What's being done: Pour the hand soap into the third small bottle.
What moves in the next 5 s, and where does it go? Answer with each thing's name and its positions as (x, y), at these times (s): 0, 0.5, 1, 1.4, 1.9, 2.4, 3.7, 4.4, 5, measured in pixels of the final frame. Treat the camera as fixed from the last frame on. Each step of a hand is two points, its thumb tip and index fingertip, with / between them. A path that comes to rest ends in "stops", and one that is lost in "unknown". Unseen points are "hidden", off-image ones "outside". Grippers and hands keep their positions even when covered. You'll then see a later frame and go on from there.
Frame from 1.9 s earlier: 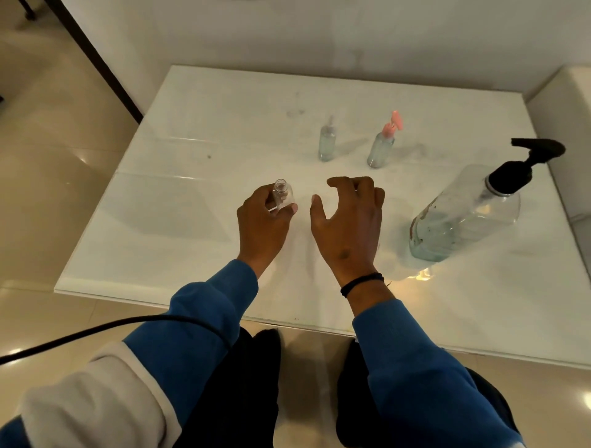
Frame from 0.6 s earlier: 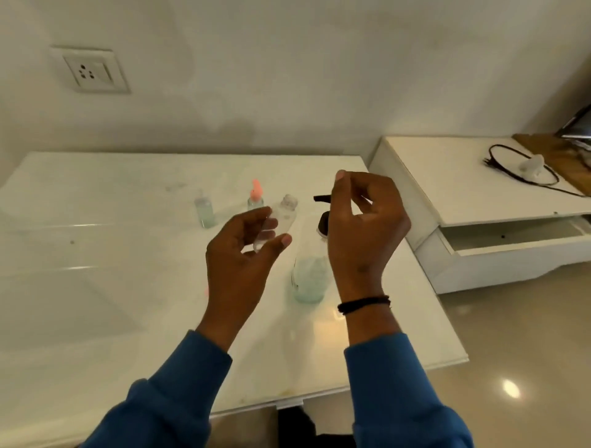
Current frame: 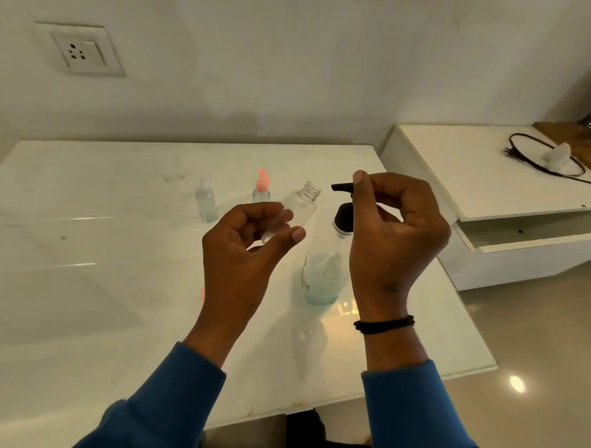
small clear uncapped bottle: (291, 212) (295, 215) (301, 212) (301, 203) (301, 202) (306, 208) stops
left hand: (298, 232)/(278, 209) (299, 236)/(280, 212) (303, 230)/(285, 205) (276, 227)/(269, 199) (262, 219)/(267, 200) (269, 221)/(270, 200) (276, 223)/(274, 199) stops
right hand: (365, 173)/(375, 177) (363, 171)/(373, 178) (359, 171)/(369, 175) (360, 175)/(358, 184) (357, 179)/(352, 189) (367, 186)/(354, 206) (379, 175)/(361, 198) (373, 181)/(357, 200) (375, 173)/(359, 194)

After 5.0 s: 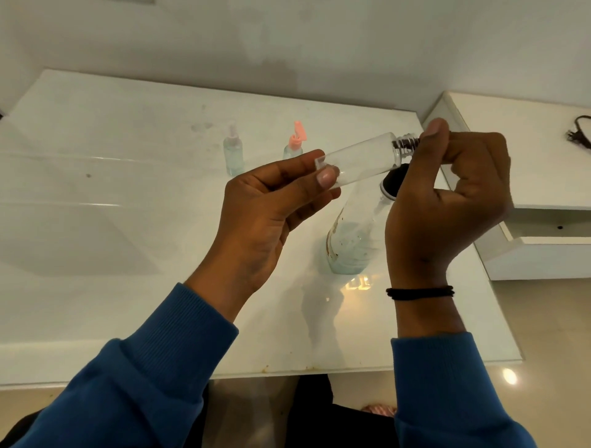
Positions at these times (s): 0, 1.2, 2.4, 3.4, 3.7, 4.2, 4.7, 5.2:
left hand: (325, 176)/(324, 154) (324, 170)/(323, 151) (314, 167)/(320, 147) (316, 169)/(320, 149) (313, 167)/(320, 150) (316, 167)/(323, 153) (319, 170)/(323, 153) (316, 166)/(319, 152)
right hand: (451, 130)/(423, 155) (451, 135)/(422, 164) (448, 134)/(420, 167) (447, 136)/(421, 167) (442, 143)/(414, 171) (453, 131)/(425, 165) (454, 136)/(424, 166) (448, 138)/(419, 166)

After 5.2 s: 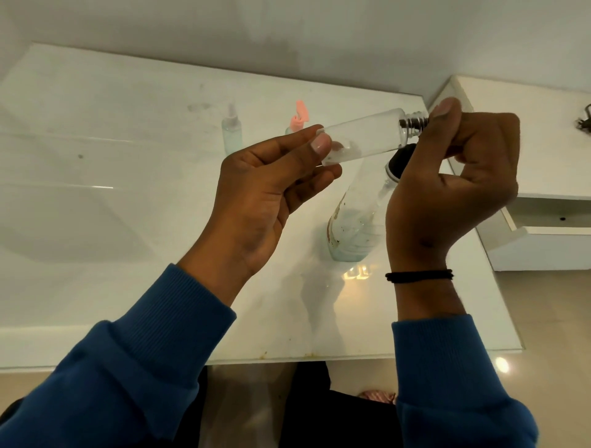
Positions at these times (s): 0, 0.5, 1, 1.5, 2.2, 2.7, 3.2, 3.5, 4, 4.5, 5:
right hand: (462, 114)/(429, 144) (465, 99)/(437, 136) (440, 122)/(410, 112) (437, 125)/(410, 111) (436, 123)/(412, 122) (440, 122)/(422, 125) (448, 116)/(428, 119) (443, 122)/(429, 124) (443, 123)/(430, 124) (437, 129)/(411, 126) (448, 122)/(425, 115)

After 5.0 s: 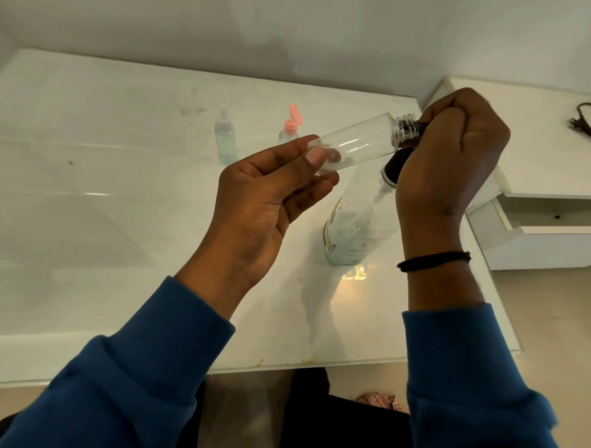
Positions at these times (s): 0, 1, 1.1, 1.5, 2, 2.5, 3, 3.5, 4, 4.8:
right hand: (441, 126)/(418, 120) (437, 126)/(423, 129) (438, 127)/(423, 130) (433, 129)/(423, 131) (443, 125)/(423, 129) (437, 127)/(418, 129) (439, 127)/(420, 130) (439, 125)/(423, 129) (440, 128)/(419, 129) (444, 124)/(430, 127)

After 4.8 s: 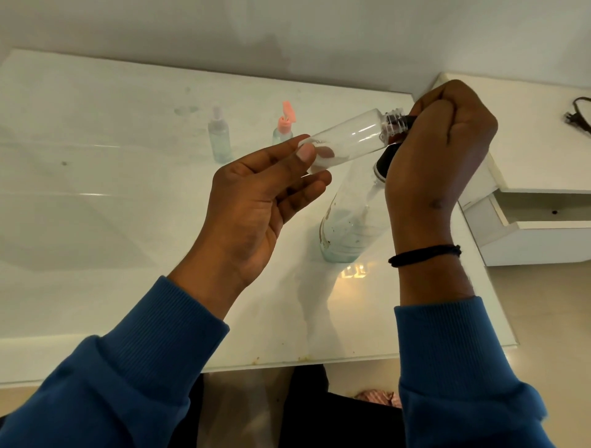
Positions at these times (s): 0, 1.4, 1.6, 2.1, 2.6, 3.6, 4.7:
right hand: (434, 118)/(419, 121) (434, 120)/(417, 122) (422, 125)/(410, 126) (429, 121)/(416, 121) (425, 126)/(411, 127) (418, 129)/(398, 123) (428, 119)/(405, 105)

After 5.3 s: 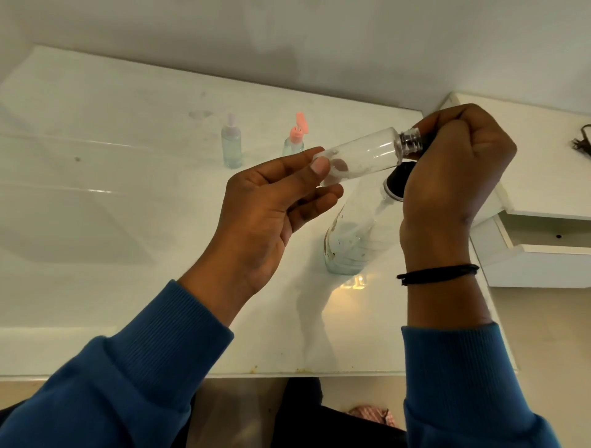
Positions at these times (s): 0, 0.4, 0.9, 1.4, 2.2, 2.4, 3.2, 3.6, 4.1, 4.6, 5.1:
right hand: (435, 143)/(416, 129) (430, 139)/(411, 128) (432, 144)/(414, 135) (436, 141)/(418, 133) (435, 144)/(421, 140) (443, 144)/(425, 140) (437, 148)/(419, 148) stops

